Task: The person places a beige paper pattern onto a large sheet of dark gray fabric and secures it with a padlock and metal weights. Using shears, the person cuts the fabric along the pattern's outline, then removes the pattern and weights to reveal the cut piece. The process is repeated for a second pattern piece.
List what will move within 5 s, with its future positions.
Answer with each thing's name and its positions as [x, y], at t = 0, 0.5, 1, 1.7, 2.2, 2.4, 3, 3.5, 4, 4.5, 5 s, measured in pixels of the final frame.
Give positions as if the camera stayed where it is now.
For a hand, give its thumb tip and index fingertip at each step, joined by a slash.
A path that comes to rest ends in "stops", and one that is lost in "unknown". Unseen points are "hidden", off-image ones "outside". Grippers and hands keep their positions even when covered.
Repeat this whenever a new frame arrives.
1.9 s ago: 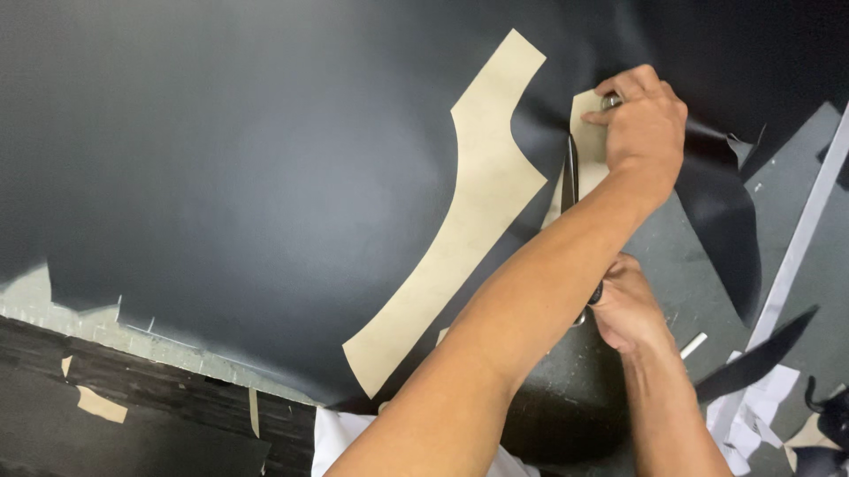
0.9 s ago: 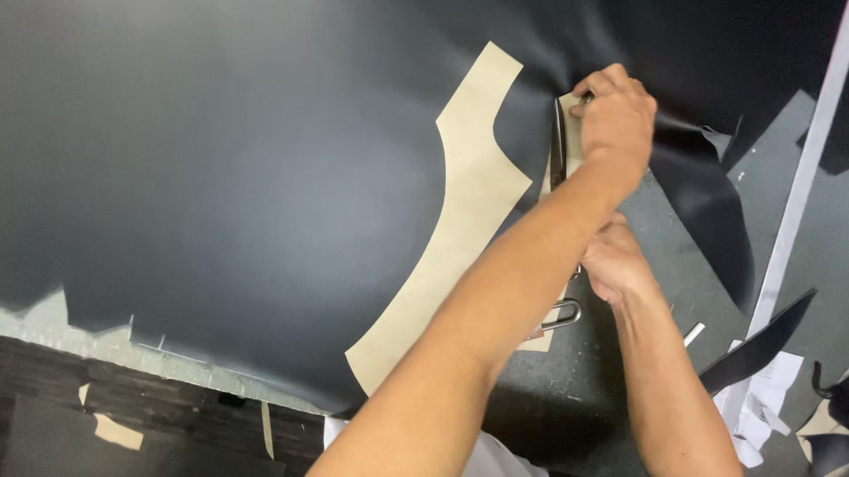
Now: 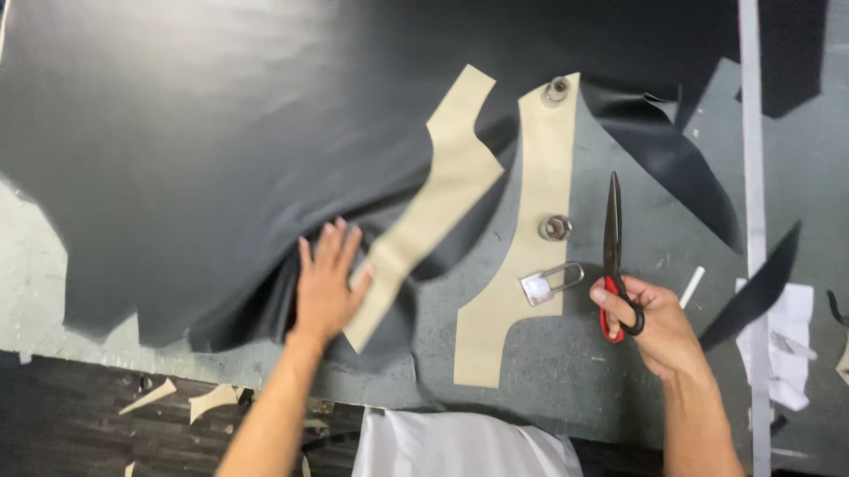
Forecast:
red and black handled shears: [613, 268] [628, 331] [583, 204] [541, 147] [487, 237] [467, 302] [536, 297] [512, 306] [506, 291] [535, 360] [519, 362]
silver padlock: [549, 282] [549, 282] [549, 282] [549, 282] [549, 282] [549, 282] [549, 282] [249, 324] [249, 333] [257, 337] [257, 337]
small metal socket weight: [557, 90] [557, 90] [557, 90] [557, 90] [557, 90] [557, 90] [557, 90] [557, 90] [557, 90] [557, 90] [423, 284]
beige curved pattern piece with gray back: [536, 238] [536, 238] [536, 238] [519, 251] [419, 303] [344, 319] [299, 312] stops
beige curved pattern piece: [431, 212] [380, 153] [288, 218] stops
large dark gray fabric sheet: [252, 159] [298, 102] [301, 244] stops
left hand: [370, 272]/[354, 230] [323, 195]/[297, 153] [463, 357]/[451, 326] [450, 357]/[447, 353] [291, 360]/[291, 349] [201, 333]/[205, 309] [225, 316]/[200, 302] [267, 329]/[242, 315] [236, 320]/[228, 309] [428, 309]/[414, 268] [420, 295]/[409, 271]
right hand: [594, 292]/[592, 297] [605, 354]/[603, 352] [553, 240]/[566, 231] [535, 192]/[560, 175] [471, 282]/[501, 270] [465, 357]/[480, 325] [524, 347]/[543, 321] [509, 355]/[521, 327] [506, 343]/[517, 316] [537, 412]/[541, 394] [531, 419]/[527, 400]

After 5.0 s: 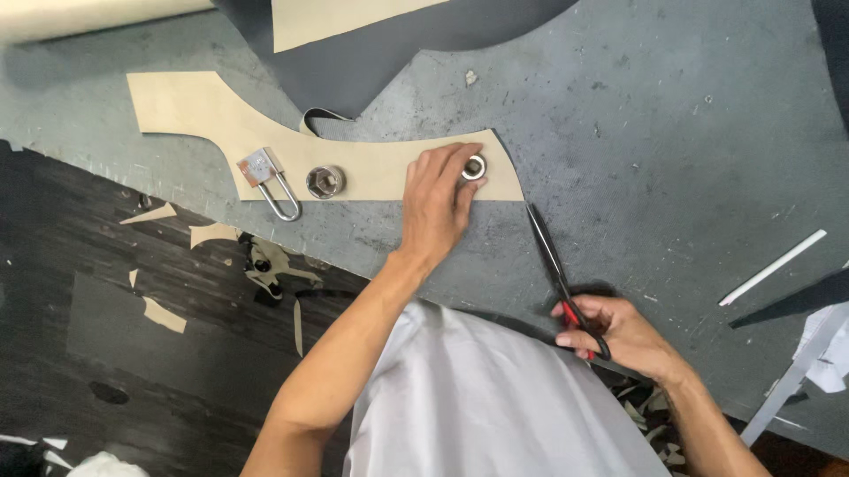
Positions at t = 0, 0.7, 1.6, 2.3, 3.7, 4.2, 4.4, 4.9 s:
red and black handled shears: [560, 281] [543, 258] [546, 258] [542, 245] [550, 218] [547, 209] stops
right hand: [558, 341]/[556, 320] [530, 318]/[541, 295] [530, 316]/[542, 300] [525, 305]/[539, 287] [542, 279]/[556, 264] [543, 271]/[558, 253] [543, 268]/[557, 253] [542, 262]/[556, 246]

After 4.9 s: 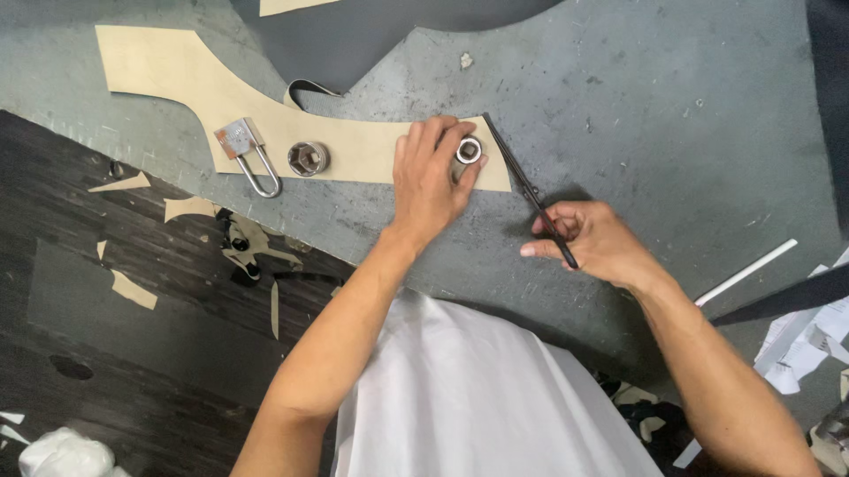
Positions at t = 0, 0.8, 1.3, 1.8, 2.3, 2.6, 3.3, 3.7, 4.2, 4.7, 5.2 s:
red and black handled shears: [532, 195] [687, 220] [731, 195] stops
silver padlock: [247, 155] [247, 155] [247, 155] [247, 155] [247, 155] [247, 155] [446, 226] [636, 226] stops
large metal socket weight: [308, 159] [308, 159] [308, 159] [308, 159] [309, 154] [309, 156] [641, 225] [722, 197] stops
small metal socket weight: [467, 150] [468, 148] [468, 148] [351, 143] [324, 143] [412, 160] [611, 200] [721, 222] [713, 224] stops
white marking pen: [746, 273] [746, 273] [746, 273] [746, 273] [746, 273] [746, 273] [746, 273] [746, 273] [742, 272] [676, 287] [597, 308]
beige curved pattern piece with gray back: [305, 138] [305, 138] [305, 138] [305, 138] [305, 138] [305, 138] [305, 138] [305, 138] [284, 162] [575, 133] [587, 87]
dark gray curved fabric piece: hidden hidden hidden hidden hidden hidden hidden hidden [486, 130] [479, 188] [520, 109]
left hand: [483, 159]/[473, 126] [556, 373]/[583, 349] [234, 142]/[199, 101] [213, 102]/[223, 58] [224, 107]/[214, 57] [225, 123]/[202, 72] [437, 227]/[453, 201] [601, 213]/[627, 181] [366, 175]/[377, 142] [647, 12]/outside [515, 219]/[513, 182]
right hand: [524, 254]/[538, 239] [636, 267]/[690, 259] [509, 213]/[546, 144] [346, 189]/[305, 137] [310, 185]/[284, 133] [312, 183]/[290, 134] [623, 238]/[647, 201] [696, 208]/[751, 174] [738, 257]/[769, 256] [674, 277]/[689, 266] [595, 292]/[609, 264]

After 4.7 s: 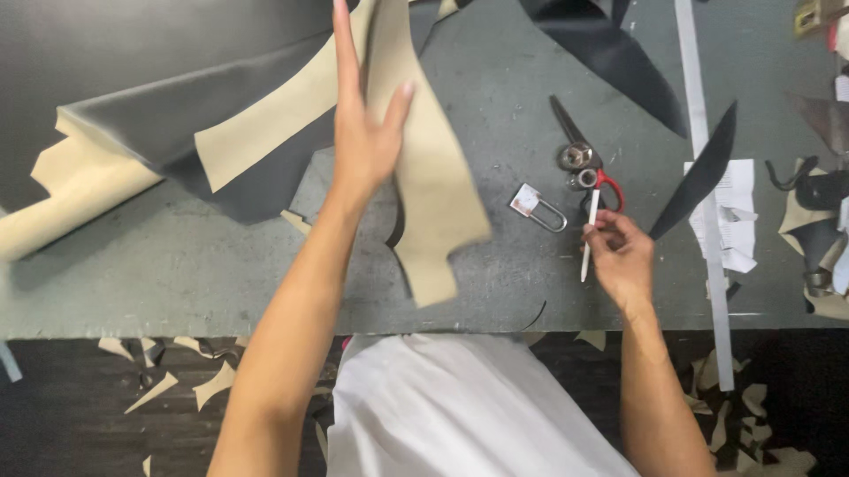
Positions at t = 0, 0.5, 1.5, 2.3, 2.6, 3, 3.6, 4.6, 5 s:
white marking pen: [589, 235] [531, 276] [434, 264] [427, 247] [435, 267] [412, 262] [435, 266] [431, 228] [425, 221]
beige curved pattern piece with gray back: [422, 166] [436, 138] [336, 177] stops
dark gray curved fabric piece: [397, 232] [408, 173] [365, 188] stops
left hand: [409, 89]/[339, 25] [448, 246]/[431, 221] [420, 275]/[399, 232] [423, 286]/[402, 232] [415, 292]/[395, 236] [415, 292]/[389, 233] [415, 292]/[387, 231] [420, 275]/[400, 223] [418, 277]/[395, 219]
right hand: [590, 229]/[595, 216] [530, 267]/[530, 242] [432, 263]/[422, 248] [447, 252]/[426, 232] [426, 260]/[422, 249] [410, 260]/[400, 247] [428, 264]/[421, 258] [424, 230]/[420, 222] [425, 221]/[419, 216]

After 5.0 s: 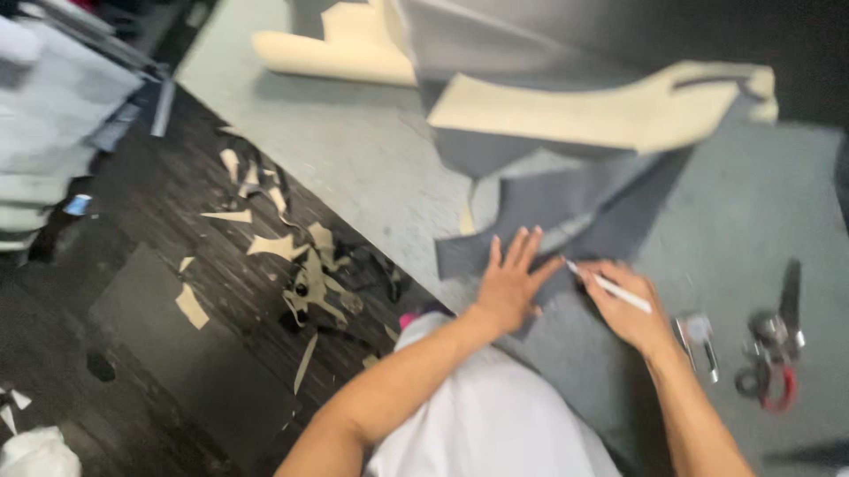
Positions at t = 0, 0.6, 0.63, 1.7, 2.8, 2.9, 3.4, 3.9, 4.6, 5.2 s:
silver padlock: [696, 344] [696, 344] [696, 344] [696, 344] [696, 344] [696, 344] [696, 344] [684, 325] [730, 354] [775, 382]
white marking pen: [610, 288] [643, 254] [652, 252] [638, 277] outside outside outside [696, 349] [803, 356] [618, 355]
beige curved pattern piece with gray back: [550, 196] [550, 196] [550, 196] [559, 217] outside outside hidden hidden hidden hidden
dark gray curved fabric piece: [624, 225] [624, 225] [624, 225] [610, 204] outside outside hidden hidden hidden hidden
beige curved pattern piece: [597, 117] [597, 117] [597, 117] [597, 117] [597, 117] [596, 123] [601, 203] [576, 225] [609, 273] [610, 271]
large dark gray fabric sheet: [597, 40] [597, 40] [597, 40] [597, 40] [597, 40] [597, 40] [572, 31] [499, 62] [478, 127] [514, 88]
left hand: [538, 315]/[563, 257] [537, 306]/[562, 251] [539, 303]/[561, 250] [534, 224]/[527, 178] [517, 174]/[532, 161] [496, 148]/[506, 129] [490, 246]/[499, 211] [468, 261]/[472, 244] [551, 340]/[545, 323] [537, 283]/[581, 276]
right hand: [589, 279]/[584, 270] [626, 249]/[630, 240] [633, 245]/[639, 234] [619, 250]/[643, 243] outside outside outside [674, 331]/[704, 313] [774, 335]/[800, 330] [599, 339]/[618, 320]

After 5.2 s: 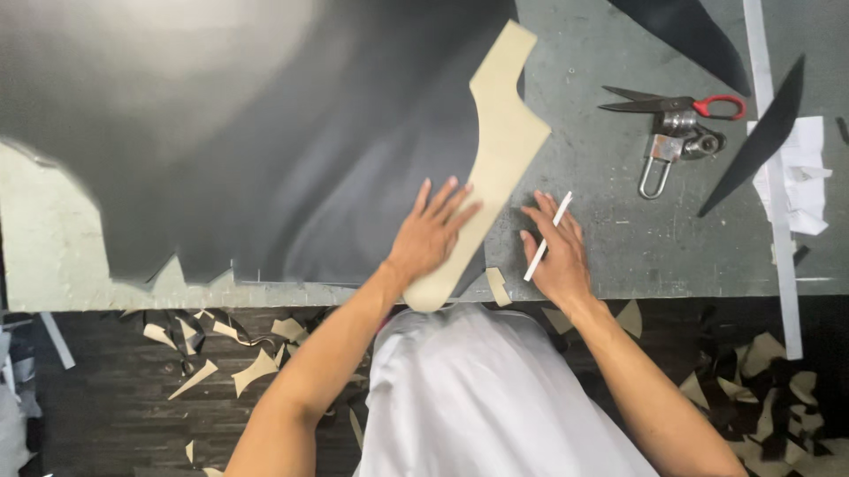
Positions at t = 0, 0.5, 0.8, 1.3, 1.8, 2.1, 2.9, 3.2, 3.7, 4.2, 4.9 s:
silver padlock: [661, 163] [661, 163] [661, 163] [661, 163] [661, 163] [661, 163] [607, 185] [555, 141] [478, 97] stops
large metal socket weight: [703, 143] [703, 143] [703, 143] [703, 143] [703, 143] [703, 143] [703, 143] [703, 143] [703, 143] [678, 167] hidden
small metal socket weight: [678, 122] [678, 122] [678, 122] [678, 122] [678, 122] [678, 122] [678, 122] [678, 122] [678, 122] [650, 168] [509, 181]
white marking pen: [548, 236] [529, 263] [498, 258] [503, 252] [502, 253] [521, 250] [651, 184] [596, 125] [577, 97] [703, 162] [544, 163]
beige curved pattern piece: [491, 179] [475, 149] [485, 148] [472, 151] [470, 163] [474, 154] [472, 134] [464, 130] [464, 139] stops
left hand: [453, 232]/[477, 200] [461, 197]/[470, 162] [481, 147]/[497, 110] [470, 138]/[480, 101] [463, 136]/[470, 110] [463, 134]/[469, 107] [451, 118]/[449, 86] [428, 177]/[428, 160] [430, 252]/[422, 237] [430, 263]/[422, 244] [435, 266]/[421, 240]
right hand: [526, 236]/[527, 210] [507, 261]/[509, 235] [475, 256]/[483, 231] [466, 258]/[489, 222] [459, 267]/[489, 223] [483, 252]/[503, 223] [612, 193]/[630, 162] [561, 150]/[566, 110] [550, 123]/[543, 89] [651, 194]/[670, 160] [518, 209]/[519, 178]

